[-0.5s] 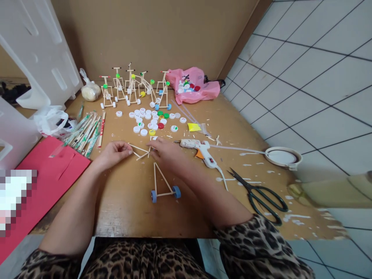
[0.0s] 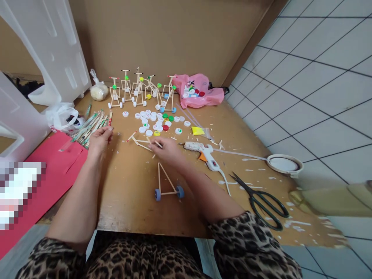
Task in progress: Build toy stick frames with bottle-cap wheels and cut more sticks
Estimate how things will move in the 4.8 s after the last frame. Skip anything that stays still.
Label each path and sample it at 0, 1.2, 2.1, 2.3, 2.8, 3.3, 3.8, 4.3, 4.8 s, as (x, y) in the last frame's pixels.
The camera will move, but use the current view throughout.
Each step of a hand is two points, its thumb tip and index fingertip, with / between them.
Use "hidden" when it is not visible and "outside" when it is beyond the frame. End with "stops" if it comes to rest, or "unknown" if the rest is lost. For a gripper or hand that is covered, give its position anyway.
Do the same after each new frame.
short wooden stick: (158, 144) (178, 148) (167, 136) (169, 132) (160, 145) (156, 149) stops
stick frame with red-tipped handlebar: (142, 144) (139, 154) (138, 153) (138, 153) (138, 152) (143, 155) stops
square stick fork with blue cap wheel: hidden (161, 145) (158, 144) (156, 140) (145, 148) (142, 151) (140, 153) stops
left hand: (117, 126)/(112, 129) (141, 143)/(135, 141) (141, 143)/(136, 139) (141, 143)/(136, 139) (142, 141)/(136, 136) (146, 144)/(139, 138) (149, 145)/(141, 141) stops
right hand: (147, 145)/(150, 149) (163, 145)/(162, 148) (165, 143)/(164, 141) (163, 137)/(162, 138) (152, 146)/(151, 147) (148, 149)/(147, 150) (148, 151)/(147, 151) stops

